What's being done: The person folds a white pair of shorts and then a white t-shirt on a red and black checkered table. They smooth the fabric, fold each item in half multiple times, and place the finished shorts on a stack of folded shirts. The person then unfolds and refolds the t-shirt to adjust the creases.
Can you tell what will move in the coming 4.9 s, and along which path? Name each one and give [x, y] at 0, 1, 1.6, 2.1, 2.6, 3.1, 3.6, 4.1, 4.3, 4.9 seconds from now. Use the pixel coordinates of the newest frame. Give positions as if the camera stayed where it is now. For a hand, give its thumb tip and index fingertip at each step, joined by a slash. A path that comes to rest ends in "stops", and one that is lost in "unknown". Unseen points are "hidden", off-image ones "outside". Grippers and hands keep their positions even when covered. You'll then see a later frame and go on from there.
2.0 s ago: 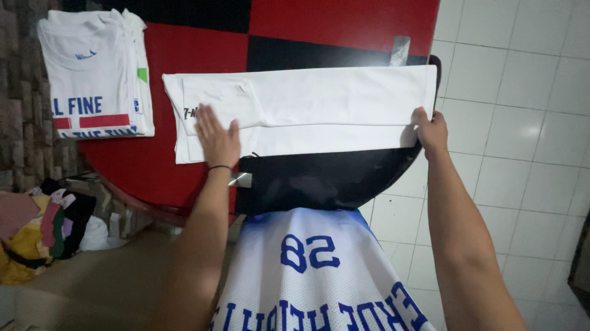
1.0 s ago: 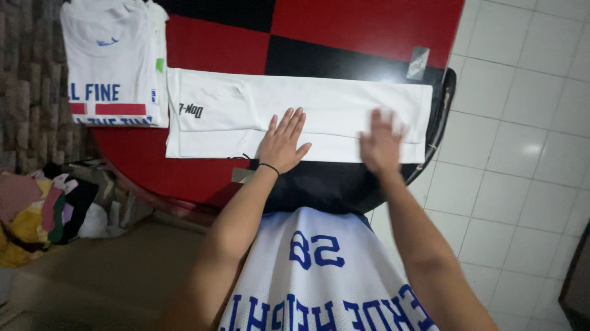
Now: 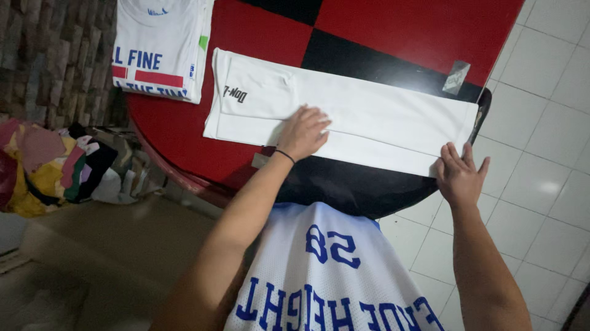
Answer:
white t-shirt with black lettering: [339, 115] [351, 113] [353, 116] [354, 116] [351, 119] stops
left hand: [328, 133]/[329, 122] [236, 59]/[232, 65] [233, 58]/[226, 61] [233, 55]/[224, 56] [252, 61]/[248, 52] [280, 90]/[269, 59] [291, 104]/[272, 68] [298, 103]/[280, 67] stops
right hand: [439, 162]/[444, 151] [449, 165]/[459, 148] [451, 169]/[461, 149] [452, 168]/[462, 152] [450, 168]/[460, 152] [419, 151]/[437, 131] [377, 119]/[391, 94] [426, 118]/[458, 97] [334, 116]/[347, 87] [427, 113]/[451, 90]

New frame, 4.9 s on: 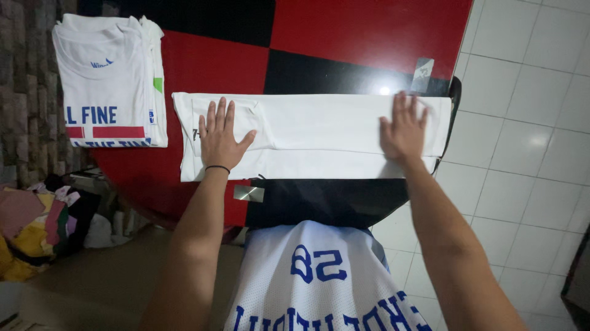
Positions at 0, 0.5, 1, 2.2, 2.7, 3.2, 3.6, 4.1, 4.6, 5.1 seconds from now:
white t-shirt with black lettering: [312, 136] [310, 135] [314, 135] [266, 137] [269, 137] [271, 137] [273, 136] [270, 138] stops
left hand: [256, 133]/[233, 103] [255, 133]/[231, 103] [303, 175]/[294, 144] [292, 128]/[292, 127] [291, 129]/[288, 128] [293, 127]/[290, 127] [293, 129]/[288, 126] [297, 150]/[286, 121] [330, 155]/[320, 121] [332, 163]/[317, 122]
right hand: [381, 118]/[399, 92] [427, 123]/[453, 109] [429, 147]/[438, 152] [347, 148]/[347, 139] [355, 103]/[357, 100] [354, 105]/[358, 103] [357, 104]/[361, 102] [357, 110]/[352, 101] [349, 106]/[352, 104] [339, 111]/[341, 94]

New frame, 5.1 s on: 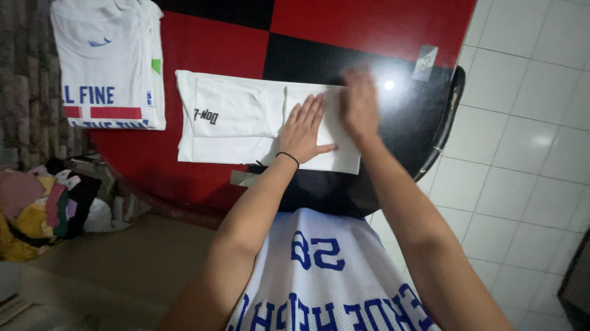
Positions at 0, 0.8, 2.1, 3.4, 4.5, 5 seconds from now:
left hand: [333, 148]/[318, 104] [329, 156]/[326, 126] [294, 118]/[286, 115] [327, 142]/[317, 98] [319, 131]/[313, 103] [298, 183]/[289, 150]
right hand: [342, 93]/[345, 75] [337, 128]/[354, 99] [362, 141]/[375, 123] [313, 125]/[323, 96] [346, 149]/[367, 128] [332, 177]/[351, 151]

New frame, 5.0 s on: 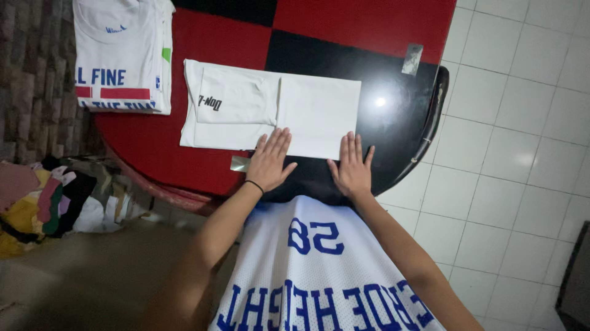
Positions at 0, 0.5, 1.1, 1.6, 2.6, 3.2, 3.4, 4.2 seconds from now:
left hand: [295, 164]/[288, 133] [310, 167]/[305, 134] [306, 168]/[300, 136] [309, 172]/[307, 140] [313, 131]/[309, 96] [313, 131]/[304, 90] [313, 131]/[304, 91] [319, 135]/[319, 102]
right hand: [328, 160]/[346, 136] [327, 140]/[338, 117] [345, 143]/[360, 124] [315, 166]/[327, 139] [326, 105]/[350, 86] [329, 90]/[349, 70] [330, 86]/[352, 67] [318, 116]/[324, 95]

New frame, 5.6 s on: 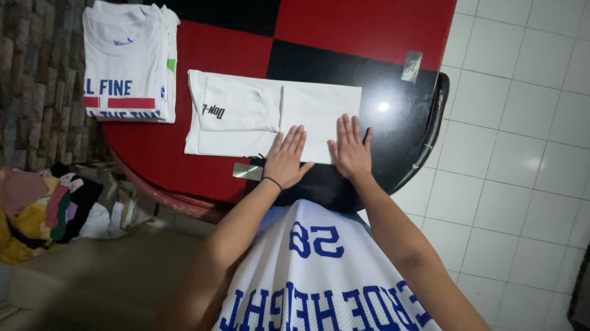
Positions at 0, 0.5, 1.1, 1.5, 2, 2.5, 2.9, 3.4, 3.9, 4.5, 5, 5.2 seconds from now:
white t-shirt with black lettering: [274, 118] [274, 118] [274, 118] [274, 118] [274, 118] [274, 118] [273, 116] [285, 116] [288, 113] [269, 112] [264, 114] [259, 113]
left hand: [312, 163]/[302, 131] [297, 170]/[286, 138] [302, 177]/[298, 146] [302, 178]/[298, 147] [303, 176]/[298, 145] [306, 145]/[305, 116] [306, 144]/[301, 114] [329, 132]/[301, 110] [313, 109]/[322, 107] [231, 92]/[250, 94] [223, 102]/[238, 106] [221, 103]/[235, 107]
right hand: [330, 142]/[342, 119] [333, 147]/[349, 124] [328, 163]/[340, 139] [322, 160]/[332, 137] [334, 141]/[351, 120] [326, 114]/[338, 91] [360, 114]/[365, 119] [359, 126]/[361, 127] [321, 117]/[324, 112] [232, 122]/[238, 113] [273, 117]/[272, 107] [274, 127]/[269, 97]

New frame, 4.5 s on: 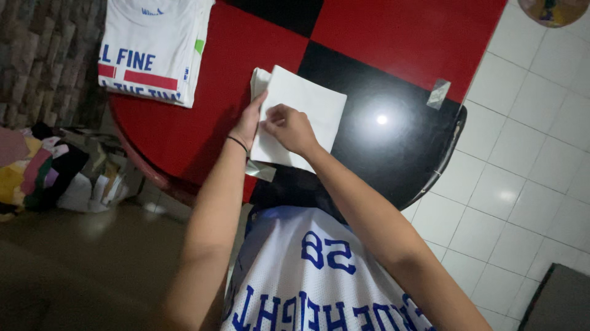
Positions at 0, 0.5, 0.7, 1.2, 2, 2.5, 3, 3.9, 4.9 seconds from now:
white t-shirt with black lettering: [297, 119] [287, 118] [285, 117] [279, 117] [307, 138] [312, 140] stops
left hand: [264, 93]/[280, 97] [251, 100]/[262, 105] [248, 100]/[258, 105] [242, 101]/[246, 103] [268, 122]/[262, 126] [272, 122]/[266, 127] [273, 120]/[266, 124] [316, 141]/[310, 109] [285, 152]/[273, 123]
right hand: [264, 124]/[270, 116] [305, 126]/[305, 116] [301, 135]/[302, 104] [289, 140]/[297, 107] [315, 165]/[327, 136] [319, 163]/[331, 136] [323, 157]/[337, 132] [322, 146]/[336, 121] [333, 173]/[351, 148]

